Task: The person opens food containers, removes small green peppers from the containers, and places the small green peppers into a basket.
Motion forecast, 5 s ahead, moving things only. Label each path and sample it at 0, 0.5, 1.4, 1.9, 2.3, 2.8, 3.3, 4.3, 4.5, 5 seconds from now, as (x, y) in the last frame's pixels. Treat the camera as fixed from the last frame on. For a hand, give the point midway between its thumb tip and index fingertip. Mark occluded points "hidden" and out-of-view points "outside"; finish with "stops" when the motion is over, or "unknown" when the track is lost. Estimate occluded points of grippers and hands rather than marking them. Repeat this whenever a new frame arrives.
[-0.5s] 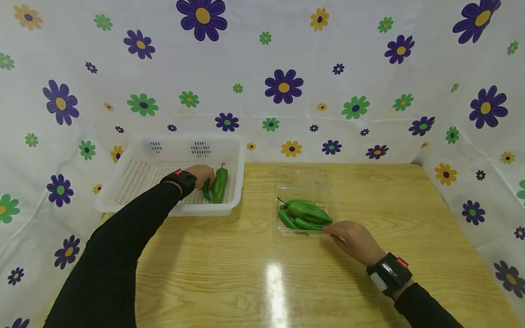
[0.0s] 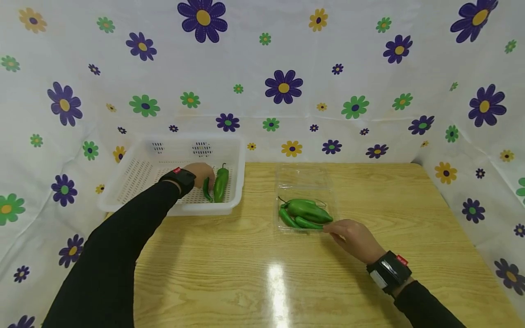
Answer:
small slender green pepper: (307, 224) (307, 224) (307, 224) (307, 224) (307, 224) (316, 225) (316, 225) (323, 218) (325, 208) (282, 171)
left hand: (200, 185) (205, 173) (267, 185) (293, 215) (300, 220) (302, 222) (304, 222) (305, 216) (307, 210) (270, 174)

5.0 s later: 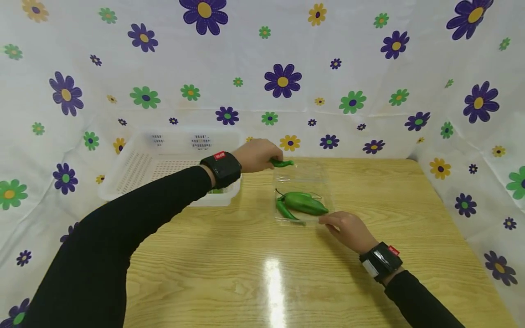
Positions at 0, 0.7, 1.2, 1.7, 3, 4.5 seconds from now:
small slender green pepper: (280, 164) (209, 167) (203, 181) stops
left hand: (268, 167) (204, 168) (199, 175) (204, 178) (202, 176) (287, 203)

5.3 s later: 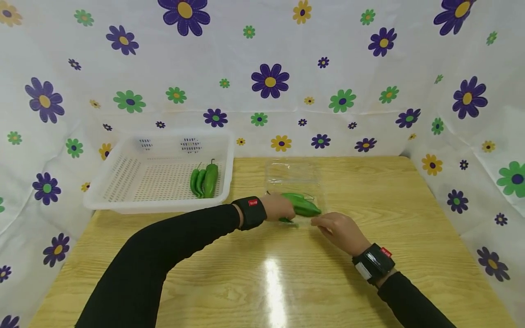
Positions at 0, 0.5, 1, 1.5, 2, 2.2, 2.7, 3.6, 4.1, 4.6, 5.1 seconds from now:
small curved green pepper: (284, 220) (285, 220) (287, 202) (199, 168) (184, 189) (183, 188) (184, 189) (184, 188) (181, 183) stops
left hand: (276, 217) (278, 216) (274, 200) (196, 166) (183, 179) (184, 179) (182, 184) (183, 185) (188, 167) (222, 168) (258, 173)

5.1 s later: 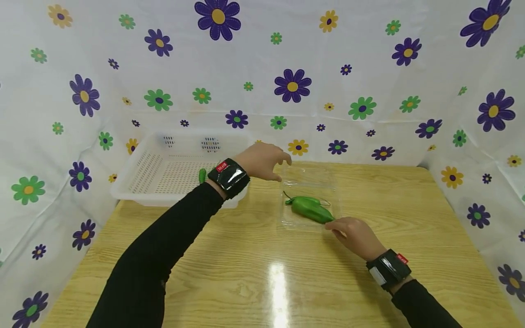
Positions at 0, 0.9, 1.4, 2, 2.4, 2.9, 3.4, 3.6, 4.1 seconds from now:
long thin curved green pepper: (309, 199) (309, 199) (315, 202) (315, 207) (315, 207) (322, 191) (286, 154) (261, 142) (205, 154)
left hand: (277, 174) (301, 196) (302, 198) (302, 202) (303, 204) (310, 192) (285, 152) (262, 137) (204, 148)

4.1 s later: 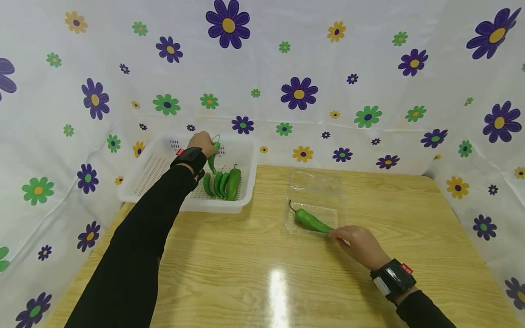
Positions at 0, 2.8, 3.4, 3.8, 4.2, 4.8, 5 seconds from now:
long thin curved green pepper: (212, 159) (195, 191) (199, 185) stops
left hand: (210, 152) (195, 176) (214, 157) (269, 175) (305, 209) (308, 221) (308, 221)

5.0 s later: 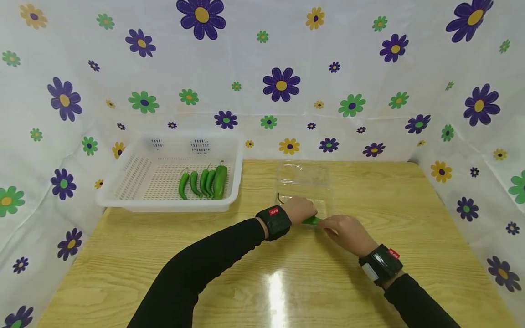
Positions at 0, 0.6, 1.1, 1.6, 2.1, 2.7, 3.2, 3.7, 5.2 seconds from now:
large thick green pepper: (305, 218) (306, 217) (308, 217) (309, 216) (312, 206) (301, 185) (245, 159) (182, 158) (173, 184)
left hand: (296, 214) (296, 213) (298, 214) (298, 213) (301, 206) (290, 184) (241, 161) (181, 163) (174, 187)

